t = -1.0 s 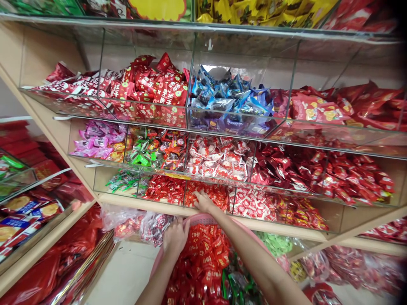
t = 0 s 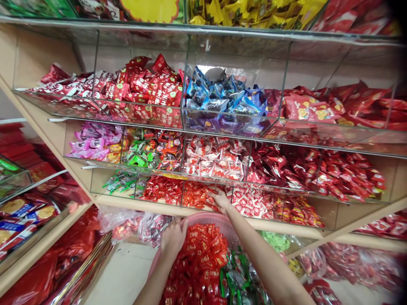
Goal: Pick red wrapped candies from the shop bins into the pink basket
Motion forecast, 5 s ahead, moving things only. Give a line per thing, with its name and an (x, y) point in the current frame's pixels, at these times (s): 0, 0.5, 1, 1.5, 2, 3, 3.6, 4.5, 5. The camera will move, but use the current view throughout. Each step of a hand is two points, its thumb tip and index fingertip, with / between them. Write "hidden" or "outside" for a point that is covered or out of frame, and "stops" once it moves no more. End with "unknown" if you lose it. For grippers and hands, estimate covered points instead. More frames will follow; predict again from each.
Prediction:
handful of red wrapped candies: (211, 197) (215, 202) (212, 235) (219, 232) (222, 237) hidden hidden hidden hidden
right hand: (207, 193)/(209, 188) (214, 201)/(214, 195) (207, 238)/(204, 233) (216, 233)/(214, 229) (222, 244)/(218, 240) (217, 219)/(215, 220) (230, 228)/(230, 232) (226, 223)/(227, 230) (226, 224)/(225, 218)

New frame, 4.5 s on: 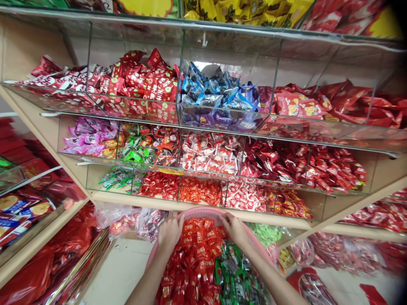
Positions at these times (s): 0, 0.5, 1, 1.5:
right hand: (221, 216)/(222, 223) (220, 216)/(220, 211) (219, 222)/(220, 224) (226, 226)/(222, 227)

